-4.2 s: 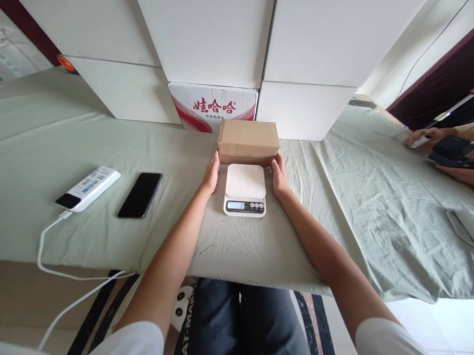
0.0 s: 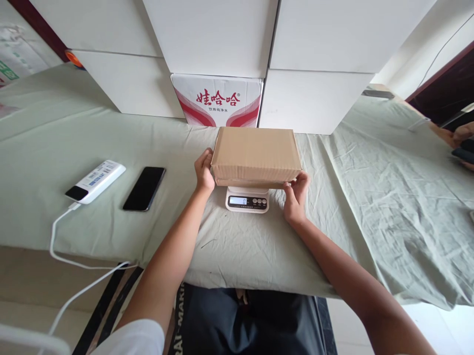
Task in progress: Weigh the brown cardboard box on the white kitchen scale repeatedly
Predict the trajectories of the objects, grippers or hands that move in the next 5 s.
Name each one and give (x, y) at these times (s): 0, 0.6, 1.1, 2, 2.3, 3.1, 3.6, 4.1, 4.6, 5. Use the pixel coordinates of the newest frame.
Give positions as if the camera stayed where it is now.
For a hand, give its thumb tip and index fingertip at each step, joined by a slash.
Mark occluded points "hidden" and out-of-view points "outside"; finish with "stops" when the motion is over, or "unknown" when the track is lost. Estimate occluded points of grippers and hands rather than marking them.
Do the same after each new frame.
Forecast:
brown cardboard box: (256, 157) (256, 157) (256, 157) (256, 157) (256, 157) (256, 157) (259, 141) (253, 135) stops
left hand: (211, 153)/(208, 167) (187, 148)/(187, 166) (188, 148)/(188, 166) (194, 150)/(190, 167) (194, 150)/(190, 167) (204, 152)/(199, 169) (208, 152)/(214, 158) (219, 149)/(222, 143) (222, 151)/(220, 144) (205, 148)/(205, 138)
right hand: (285, 183)/(290, 175) (312, 174)/(318, 175) (308, 172)/(312, 177) (306, 172)/(310, 178) (305, 172)/(310, 178) (295, 178)/(299, 179) (291, 179)/(291, 163) (276, 153)/(271, 145) (276, 152)/(275, 144) (292, 153)/(292, 152)

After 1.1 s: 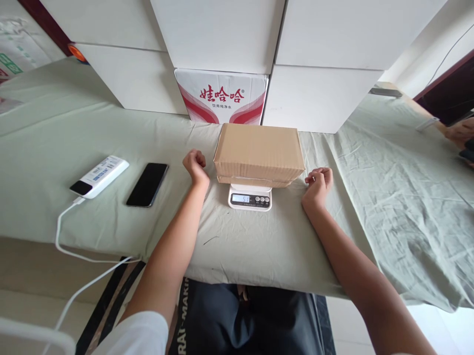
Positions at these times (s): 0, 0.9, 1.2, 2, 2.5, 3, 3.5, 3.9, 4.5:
brown cardboard box: (259, 155) (259, 155) (259, 155) (259, 155) (263, 138) (257, 133) stops
left hand: (192, 144)/(192, 163) (198, 147)/(193, 164) (198, 146)/(193, 164) (208, 148)/(202, 166) (212, 149)/(218, 155) (222, 147)/(226, 140) (226, 148)/(223, 141) (208, 144)/(209, 135) (214, 145)/(215, 137)
right hand: (313, 171)/(317, 176) (310, 170)/(315, 177) (309, 171)/(314, 177) (299, 177)/(304, 177) (296, 177)/(296, 161) (280, 151)/(275, 143) (281, 150)/(279, 142) (296, 151)/(296, 150) (293, 152)/(289, 151)

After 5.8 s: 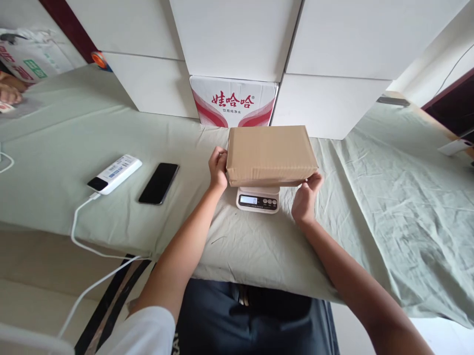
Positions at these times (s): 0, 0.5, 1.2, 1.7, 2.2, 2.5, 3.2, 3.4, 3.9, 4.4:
brown cardboard box: (271, 156) (270, 158) (269, 158) (269, 158) (269, 158) (269, 158) (270, 157) (275, 150) (265, 129) (263, 138)
left hand: (224, 148)/(224, 161) (226, 150)/(225, 160) (200, 144)/(198, 160) (208, 146)/(201, 161) (215, 141)/(207, 159) (223, 144)/(212, 161) (231, 143)/(225, 160) (229, 144)/(228, 153) unknown
right hand: (300, 184)/(305, 174) (298, 188)/(303, 178) (319, 178)/(321, 183) (315, 177)/(317, 183) (312, 169)/(313, 181) (309, 171)/(306, 184) (310, 174)/(302, 174) (310, 177)/(301, 172) (289, 154)/(284, 152) (285, 155)/(285, 151)

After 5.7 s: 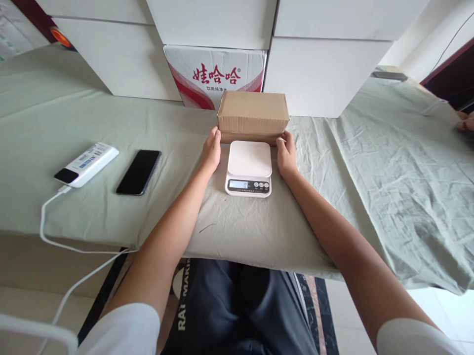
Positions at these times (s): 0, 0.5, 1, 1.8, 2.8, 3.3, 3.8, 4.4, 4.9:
left hand: (216, 130)/(221, 124) (217, 130)/(223, 122) (217, 129)/(222, 124) (217, 131)/(221, 124) (219, 130)/(219, 128) (225, 133)/(221, 129) (228, 134)/(220, 131) (228, 135)/(219, 132) (229, 134)/(218, 136)

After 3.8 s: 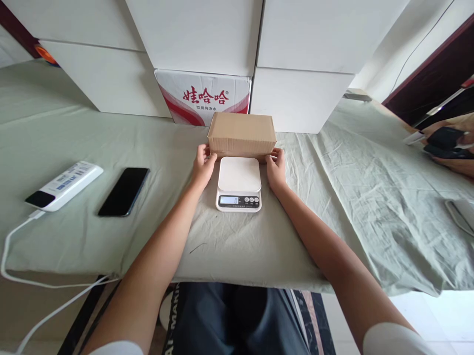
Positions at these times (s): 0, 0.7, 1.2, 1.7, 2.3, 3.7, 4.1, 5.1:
brown cardboard box: (241, 136) (241, 136) (241, 136) (242, 134) (245, 151) (245, 154) stops
left hand: (218, 150)/(210, 147) (218, 151)/(209, 148) (218, 150)/(208, 152) (217, 150)/(209, 151) (192, 145)/(195, 161) (200, 150)/(193, 168) (200, 148)/(194, 165) (192, 149)/(188, 164)

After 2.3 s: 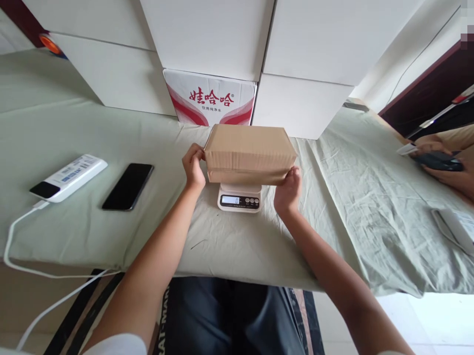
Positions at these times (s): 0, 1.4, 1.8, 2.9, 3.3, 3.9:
left hand: (199, 145)/(200, 161) (206, 151)/(198, 168) (205, 148)/(198, 165) (197, 149)/(192, 163) (202, 150)/(196, 164) (205, 153)/(197, 165)
right hand: (293, 169)/(285, 172) (284, 175)/(284, 180) (284, 175)/(287, 181) (284, 172)/(288, 187) stops

